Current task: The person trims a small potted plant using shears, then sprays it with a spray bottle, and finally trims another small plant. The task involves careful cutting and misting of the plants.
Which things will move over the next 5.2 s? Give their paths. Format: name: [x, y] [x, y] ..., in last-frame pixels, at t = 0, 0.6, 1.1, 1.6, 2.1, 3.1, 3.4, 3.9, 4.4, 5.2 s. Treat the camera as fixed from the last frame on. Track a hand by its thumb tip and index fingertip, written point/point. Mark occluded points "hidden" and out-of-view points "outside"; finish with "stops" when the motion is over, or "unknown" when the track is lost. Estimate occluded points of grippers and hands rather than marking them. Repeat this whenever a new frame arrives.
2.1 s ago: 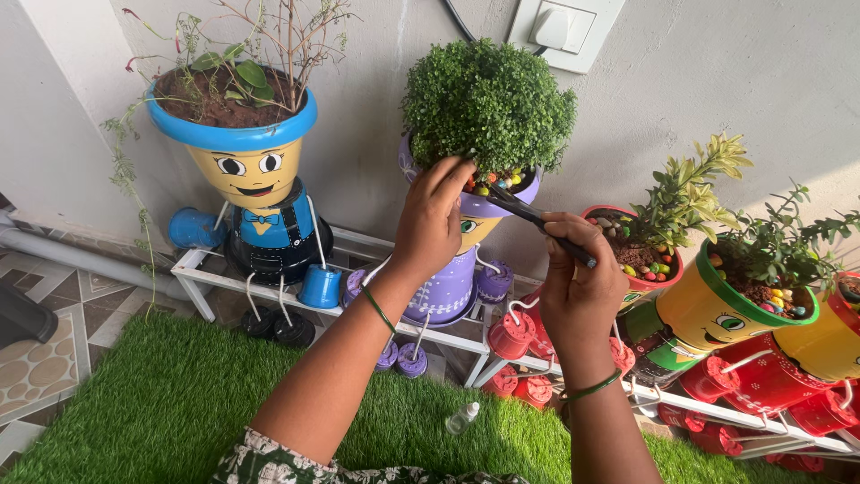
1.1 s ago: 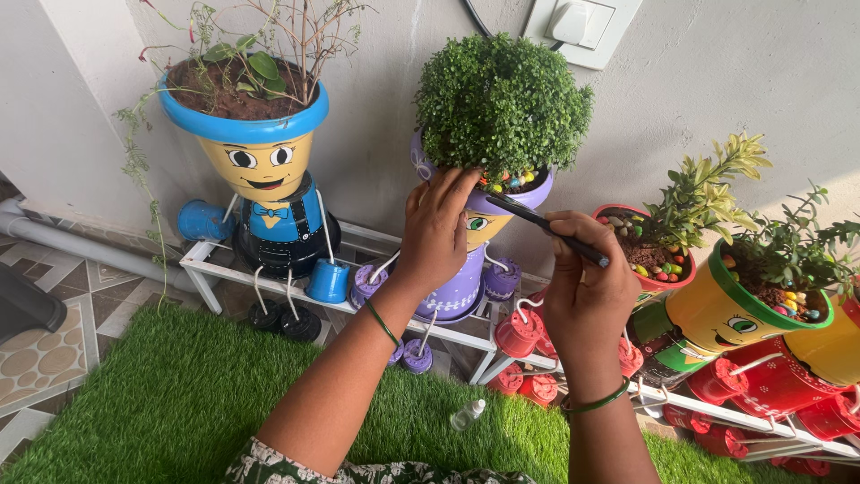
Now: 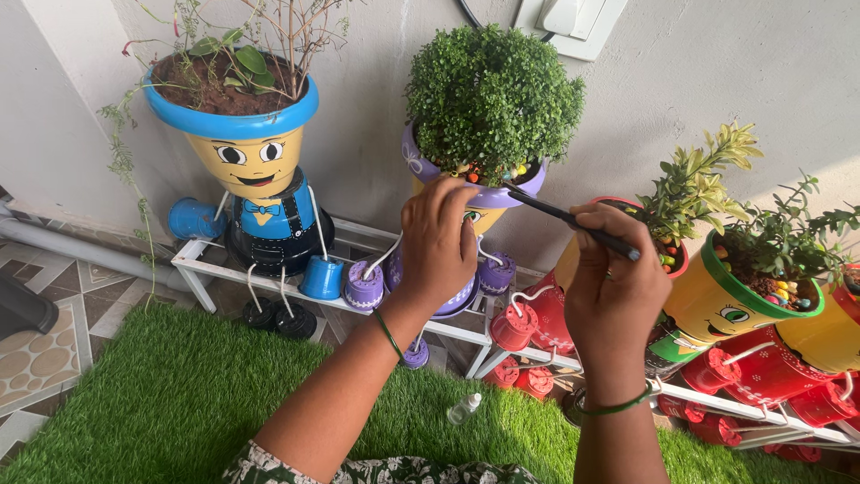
black pointed garden tool: [567, 218] [564, 214] [552, 211] [558, 200] [574, 202] [560, 222] [559, 215] [559, 218] [565, 218] [570, 212]
left hand: [467, 224]/[471, 188] [484, 232]/[495, 193] [483, 234]/[496, 191] [475, 220]/[500, 179] [468, 226]/[485, 208] [482, 231]/[501, 189] [481, 231]/[491, 186] [481, 237]/[495, 187] [479, 234]/[494, 190] [485, 244]/[495, 201]
right hand: [588, 228]/[592, 223] [588, 222]/[591, 219] [570, 224]/[575, 219] [576, 206]/[580, 202] [589, 210]/[594, 203] [554, 226]/[555, 211] [558, 220]/[557, 207] [554, 219]/[554, 207] [559, 215]/[559, 201] [566, 210]/[565, 202]

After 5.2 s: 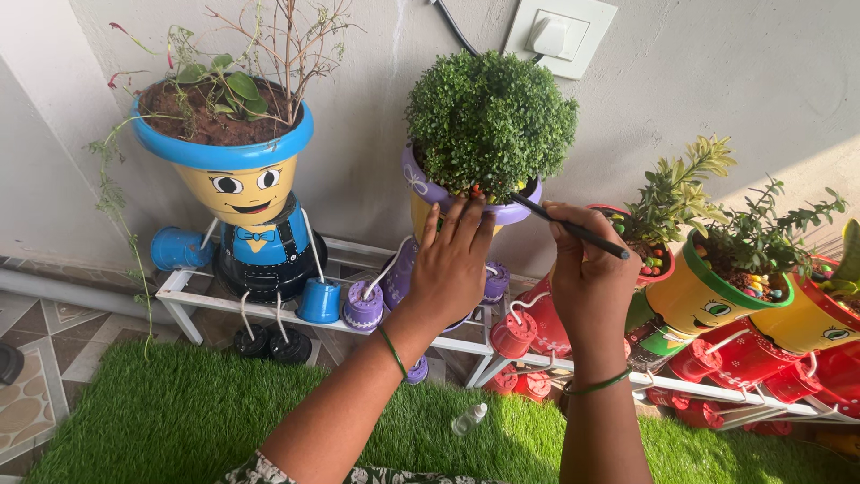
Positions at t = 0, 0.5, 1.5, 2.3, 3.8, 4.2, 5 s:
black pointed garden tool: [562, 222] [553, 221] [561, 220] [543, 217] [565, 222] [573, 228] [554, 225]
right hand: [557, 220]/[557, 213] [551, 219]/[549, 210] [558, 218]/[560, 212] [540, 217]/[536, 209] [563, 222]/[564, 216] [569, 224]/[567, 219] [553, 221]/[552, 216]

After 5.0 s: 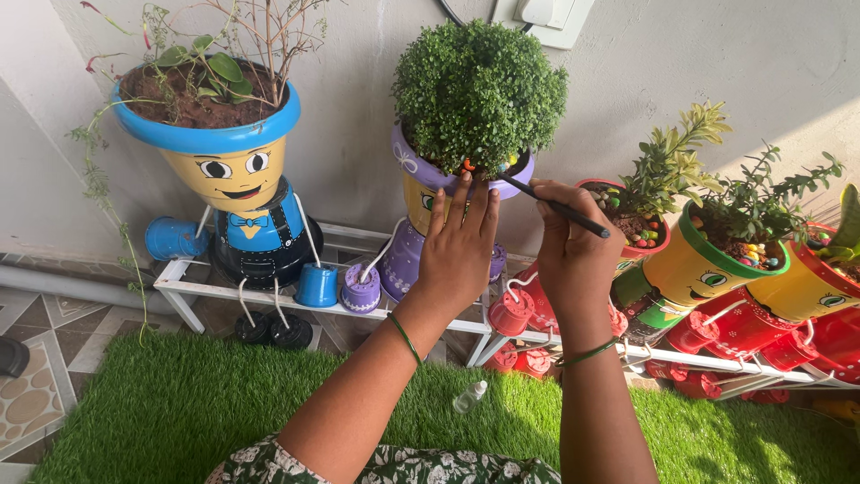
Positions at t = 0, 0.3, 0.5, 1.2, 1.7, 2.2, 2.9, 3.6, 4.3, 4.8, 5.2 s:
black pointed garden tool: [546, 202] [547, 205] [527, 199] [527, 200] [512, 200] [499, 195] [501, 195] [538, 201] [545, 209] [557, 209] [544, 204]
left hand: [481, 238]/[490, 190] [476, 232]/[473, 181] [469, 229]/[467, 178] [465, 229]/[461, 177] [458, 227]/[447, 176] [428, 179]/[444, 141] [438, 165]/[450, 133] [454, 209]/[467, 176] [470, 224]/[483, 188] stops
right hand: [544, 197]/[543, 193] [546, 204]/[546, 198] [527, 197]/[527, 192] [525, 196]/[526, 190] [513, 197]/[512, 192] [500, 195]/[499, 187] [507, 197]/[503, 187] [538, 199]/[537, 191] [545, 207]/[544, 199] [554, 205]/[554, 198] [545, 204]/[545, 195]

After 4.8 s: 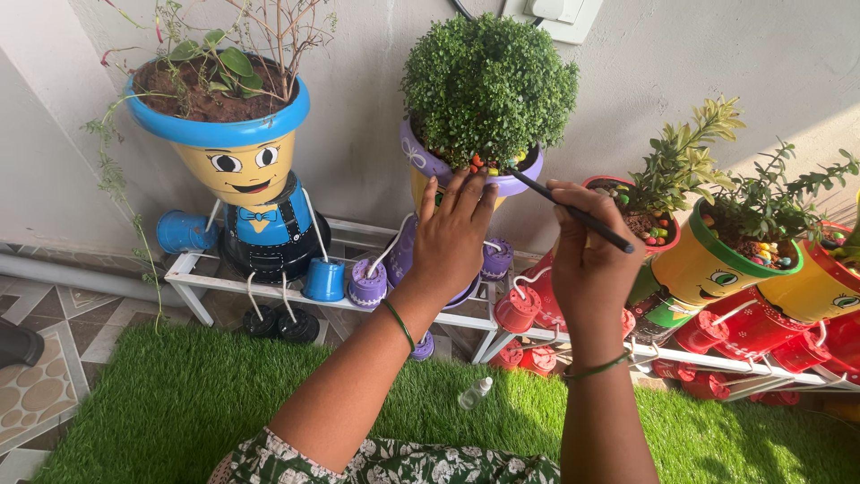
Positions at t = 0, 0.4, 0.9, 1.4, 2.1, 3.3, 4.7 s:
black pointed garden tool: [564, 206] [551, 201] [544, 200] [537, 200] [558, 202] [558, 194] [543, 201]
right hand: [561, 201]/[561, 195] [552, 200]/[553, 191] [547, 202]/[548, 193] [540, 206]/[539, 195] [559, 203]/[558, 194] [560, 197]/[561, 187] [545, 203]/[543, 194]

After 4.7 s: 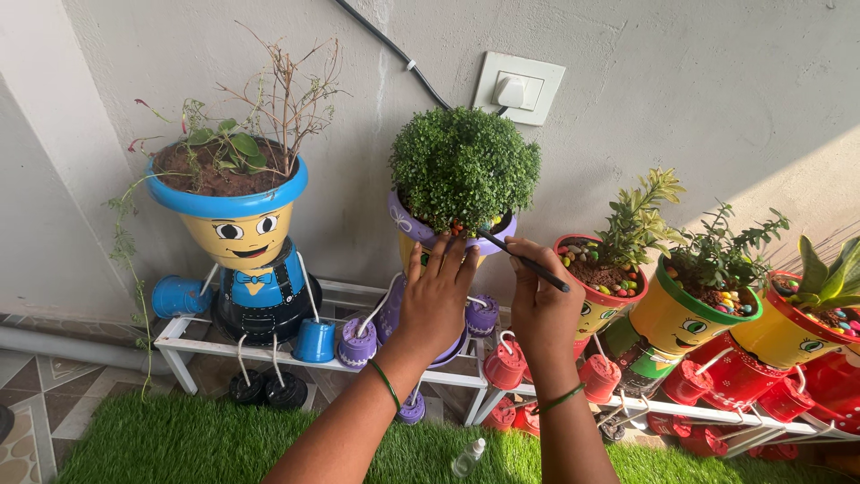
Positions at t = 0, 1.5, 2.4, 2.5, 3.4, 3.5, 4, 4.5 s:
black pointed garden tool: [515, 254] [519, 252] [507, 240] [504, 241] [492, 228] [484, 229] [496, 241] [501, 250]
left hand: [458, 286]/[471, 247] [444, 280]/[449, 238] [441, 274]/[443, 231] [441, 272]/[444, 232] [433, 276]/[440, 237] stops
right hand: [516, 256]/[514, 248] [519, 253]/[520, 244] [506, 241]/[502, 234] [504, 238]/[500, 232] [494, 228]/[487, 220] [484, 231]/[481, 223] [496, 240]/[493, 234] [502, 249]/[498, 241]

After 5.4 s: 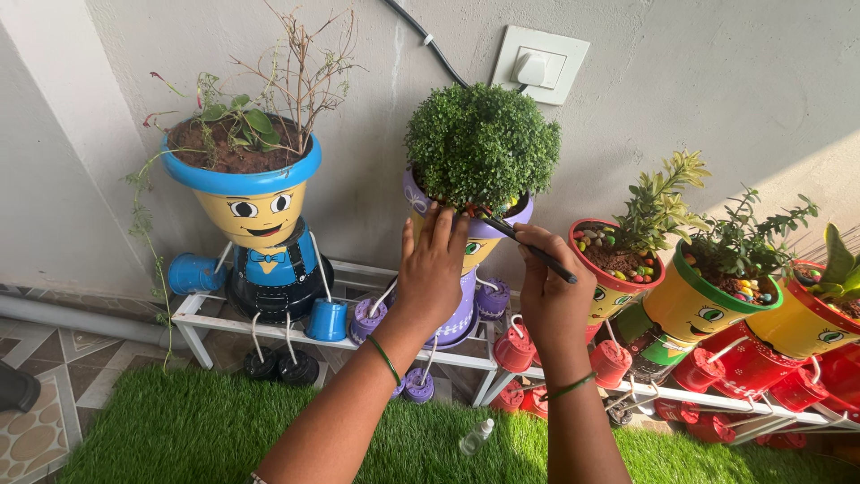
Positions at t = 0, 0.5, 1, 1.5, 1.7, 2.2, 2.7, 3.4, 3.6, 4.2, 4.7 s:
black pointed garden tool: [519, 242] [527, 264] [559, 283] [580, 256] [589, 265] [578, 321] [468, 402] [415, 416] [407, 419] stops
left hand: [448, 258]/[462, 216] [448, 262]/[463, 216] [466, 277]/[475, 232] [469, 265]/[476, 226] [468, 269]/[475, 229] [506, 324]/[511, 301] [448, 396]/[463, 398] [405, 420]/[410, 413] [400, 421]/[403, 413] [401, 419]/[402, 409] [389, 417]/[369, 400]
right hand: [526, 245]/[524, 238] [532, 275]/[532, 270] [566, 295]/[568, 283] [602, 262]/[599, 255] [612, 273]/[608, 264] [583, 351]/[592, 339] [465, 444]/[455, 425] [413, 458]/[414, 431] [404, 452]/[410, 422] [406, 451]/[414, 419] [412, 458]/[421, 424]

